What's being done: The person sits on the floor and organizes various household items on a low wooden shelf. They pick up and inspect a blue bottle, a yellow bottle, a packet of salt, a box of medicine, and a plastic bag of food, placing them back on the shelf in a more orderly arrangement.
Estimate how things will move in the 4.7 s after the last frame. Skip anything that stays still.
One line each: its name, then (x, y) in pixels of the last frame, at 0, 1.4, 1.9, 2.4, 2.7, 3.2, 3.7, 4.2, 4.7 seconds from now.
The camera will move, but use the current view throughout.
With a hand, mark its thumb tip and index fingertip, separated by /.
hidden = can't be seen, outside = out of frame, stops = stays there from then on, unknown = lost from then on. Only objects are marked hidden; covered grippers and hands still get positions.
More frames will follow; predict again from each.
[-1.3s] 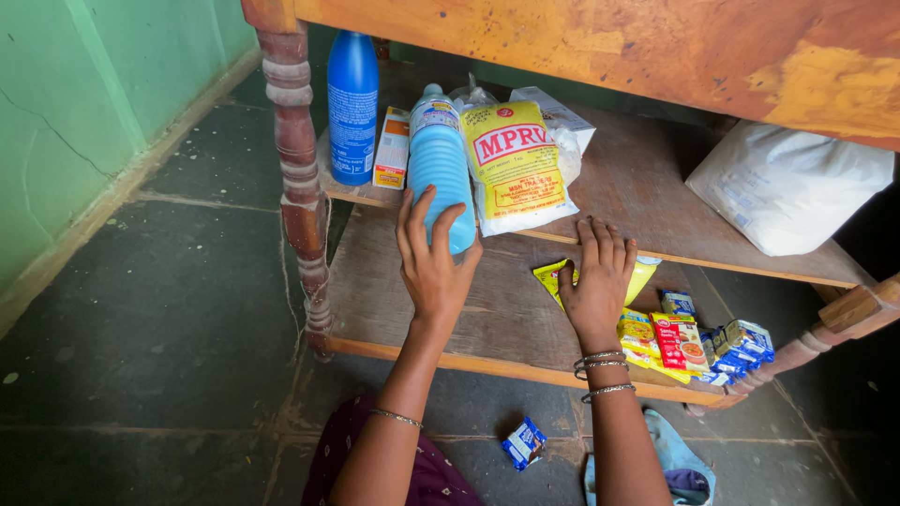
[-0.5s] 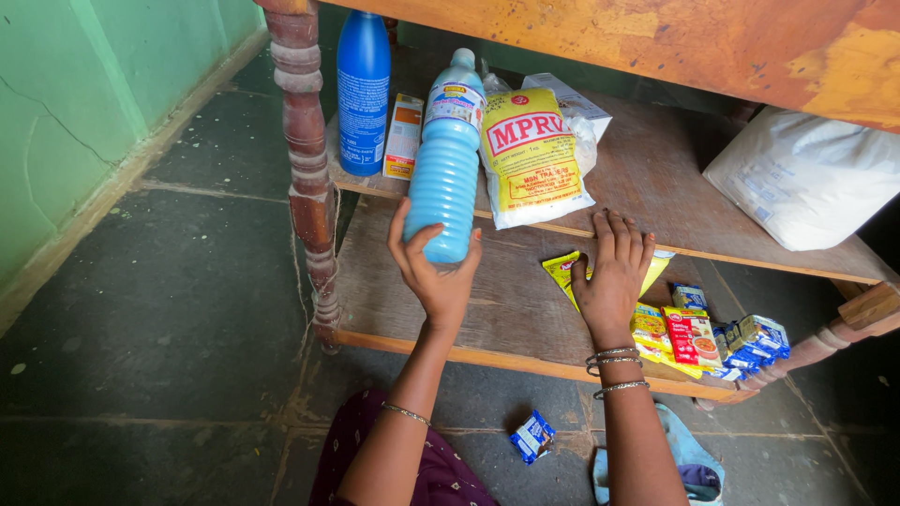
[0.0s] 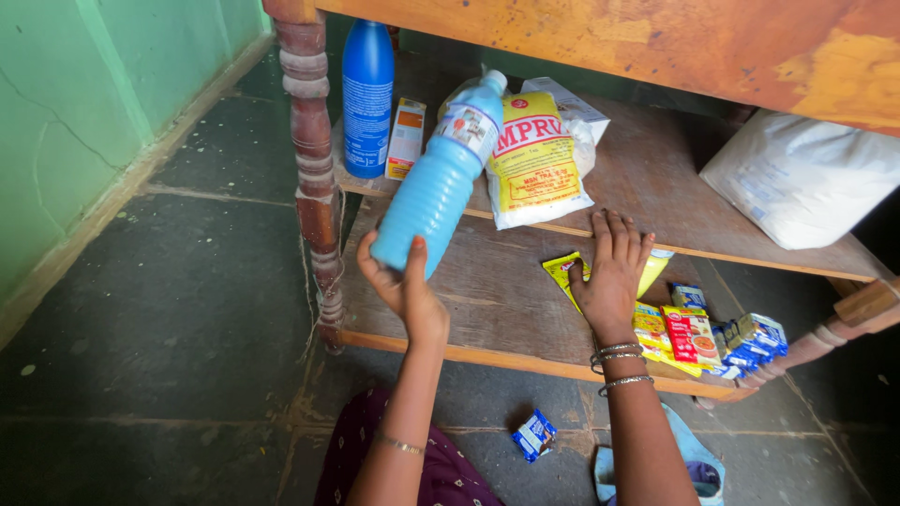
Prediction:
light blue ribbed bottle with white cap: (443, 174) (599, 382) (580, 390) (592, 395) (601, 402) (575, 392) (552, 385) (568, 383) (589, 383)
left hand: (418, 241)/(374, 231) (561, 416)/(554, 388) (556, 424)/(544, 398) (567, 445)/(551, 392) (563, 443)/(547, 389) (526, 390)/(509, 357) (509, 359)/(494, 339) (556, 360)/(543, 333) (562, 351)/(551, 329)
right hand: (576, 265)/(599, 214) (576, 396)/(594, 386) (559, 405)/(580, 390) (584, 410)/(587, 399) (610, 417)/(593, 404) (640, 418)/(604, 389) (658, 420)/(610, 385) (662, 438)/(613, 397) (688, 447)/(639, 395)

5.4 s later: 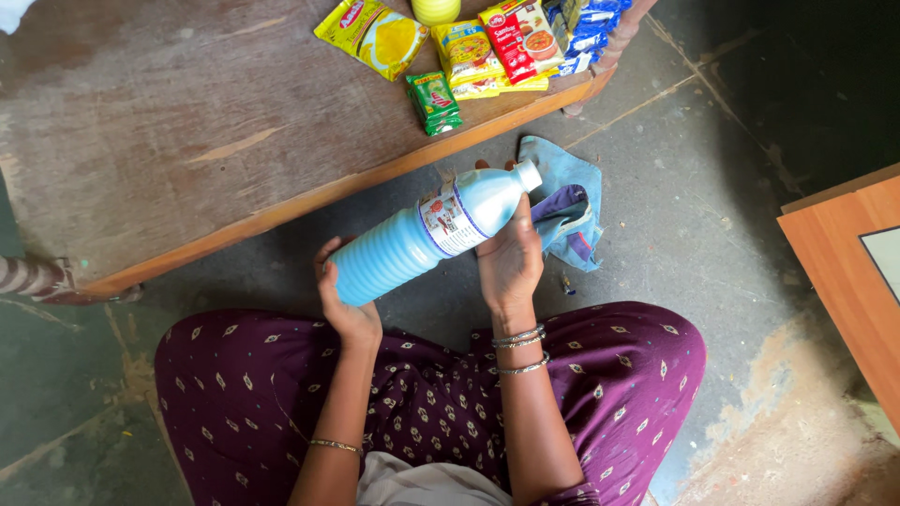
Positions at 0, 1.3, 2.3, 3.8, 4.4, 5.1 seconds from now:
light blue ribbed bottle with white cap: (429, 233) (408, 230) (434, 222) (334, 207) (401, 219) (412, 229)
left hand: (328, 265)/(336, 240) (331, 226)/(316, 211) (344, 217)/(334, 204) (259, 269)/(272, 232) (338, 268)/(300, 214) (363, 277)/(303, 217)
right hand: (529, 219)/(509, 166) (545, 218)/(488, 187) (573, 223)/(520, 179) (353, 200)/(396, 120) (480, 194)/(484, 166) (505, 218)/(488, 188)

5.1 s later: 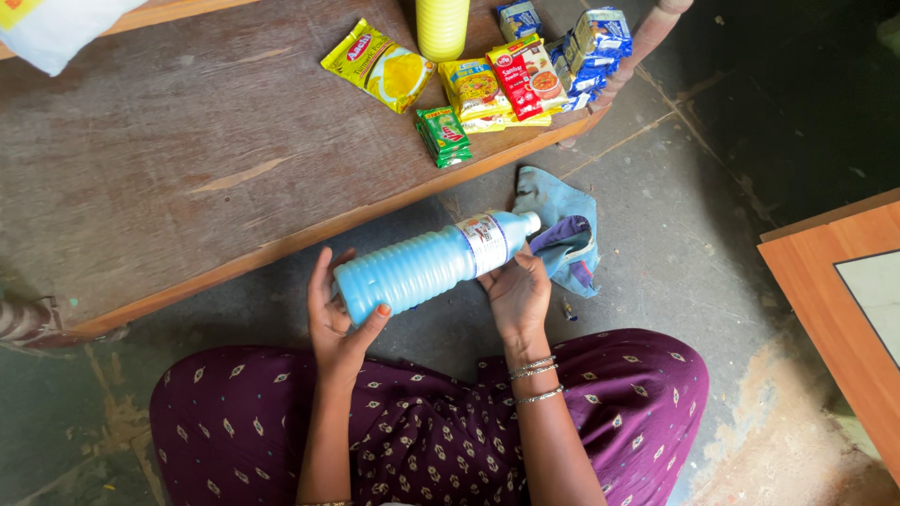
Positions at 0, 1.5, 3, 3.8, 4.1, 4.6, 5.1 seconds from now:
light blue ribbed bottle with white cap: (433, 263) (445, 259) (413, 268) (448, 266) (441, 270) (441, 280) (442, 287)
left hand: (387, 311)/(326, 250) (367, 310)/(347, 258) (317, 292)/(337, 264) (392, 318)/(348, 262) (406, 323)/(355, 264) (418, 331)/(368, 273) (433, 339)/(378, 284)
right hand: (522, 253)/(503, 224) (529, 242)/(525, 216) (480, 278)/(498, 229) (530, 252)/(524, 221) (523, 249)/(502, 229) (519, 245)/(486, 231) (501, 249)/(478, 239)

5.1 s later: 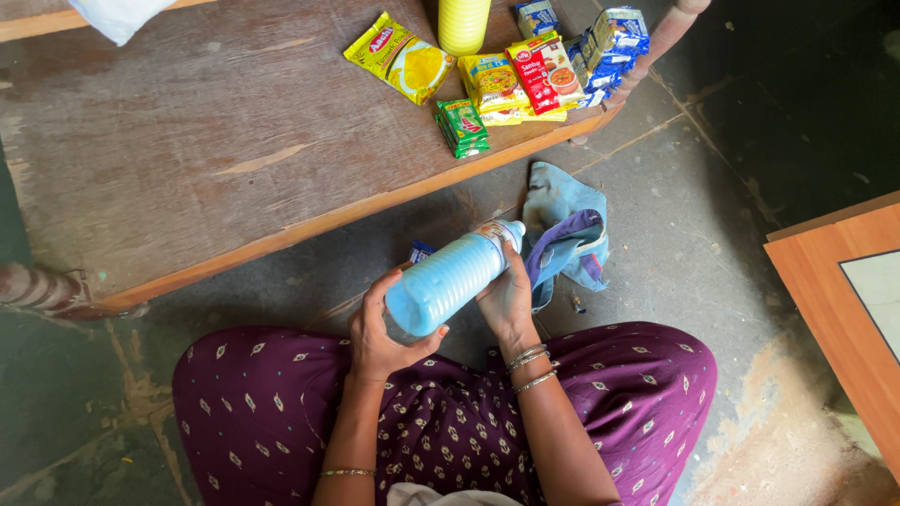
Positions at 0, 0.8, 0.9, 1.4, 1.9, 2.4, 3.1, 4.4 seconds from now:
light blue ribbed bottle with white cap: (453, 277) (475, 271) (470, 266) (422, 258) (394, 246) (416, 143) (400, 100) (394, 86)
left hand: (443, 327)/(392, 271) (464, 343)/(438, 277) (465, 341)/(433, 273) (447, 322)/(393, 263) (437, 303)/(369, 250) (385, 266)/(343, 218) (386, 260)/(347, 215) (371, 248)/(332, 208)
right hand: (511, 242)/(487, 233) (487, 252)/(518, 203) (479, 254)/(514, 199) (406, 275)/(449, 212) (382, 259)/(422, 195) (411, 150)/(475, 85) (389, 99)/(442, 37) (379, 137)/(421, 83)

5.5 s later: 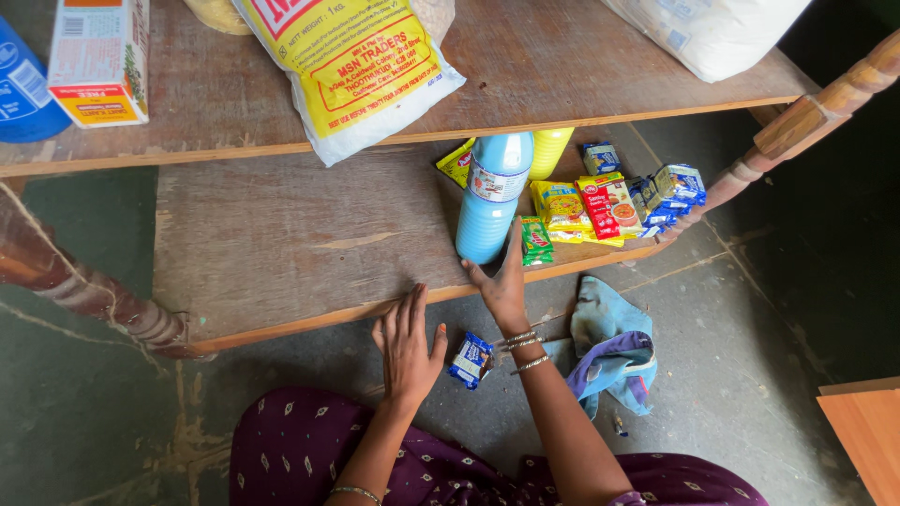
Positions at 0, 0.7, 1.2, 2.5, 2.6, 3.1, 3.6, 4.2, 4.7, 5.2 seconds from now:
light blue ribbed bottle with white cap: (492, 194) (491, 206) (450, 178) (457, 158) stops
dark blue oil bottle: (24, 84) (24, 84) (24, 84) (24, 84) (24, 84) (24, 84) outside (421, 209) (522, 321) (574, 320)
left hand: (440, 329)/(418, 287) (420, 315)/(395, 272) (445, 275)/(418, 219) (429, 291)/(400, 250) (426, 304)/(398, 261) (307, 227)/(243, 157) outside (366, 220)/(310, 153) (517, 377)/(493, 302) (505, 373)/(475, 313)
right hand: (463, 261)/(517, 216) (460, 255)/(524, 219) (435, 227)/(478, 197) (466, 316)/(450, 277) (465, 320)/(453, 282) (358, 275)/(342, 244) (333, 254)/(313, 214) (451, 285)/(444, 257) (503, 353)/(512, 324) (556, 331)/(573, 316)

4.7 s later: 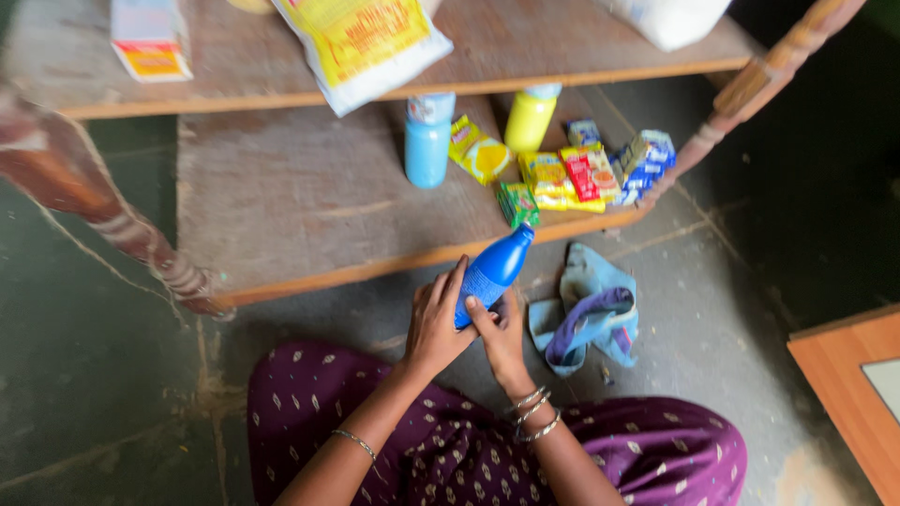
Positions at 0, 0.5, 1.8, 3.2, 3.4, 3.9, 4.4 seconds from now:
dark blue oil bottle: (491, 277) (540, 278) (477, 261) (503, 285) (503, 286) (494, 269) (496, 267)
left hand: (486, 319)/(461, 255) (478, 322)/(450, 272) (459, 304)/(459, 288) (471, 317)/(474, 302) (473, 322)/(475, 303) (483, 321)/(462, 280) (489, 327)/(476, 285)
right hand: (473, 300)/(481, 278) (522, 287)/(537, 274) (482, 294)/(477, 273) (510, 284)/(493, 271) (509, 286)/(493, 275) (499, 289)/(495, 276) (512, 288)/(494, 283)

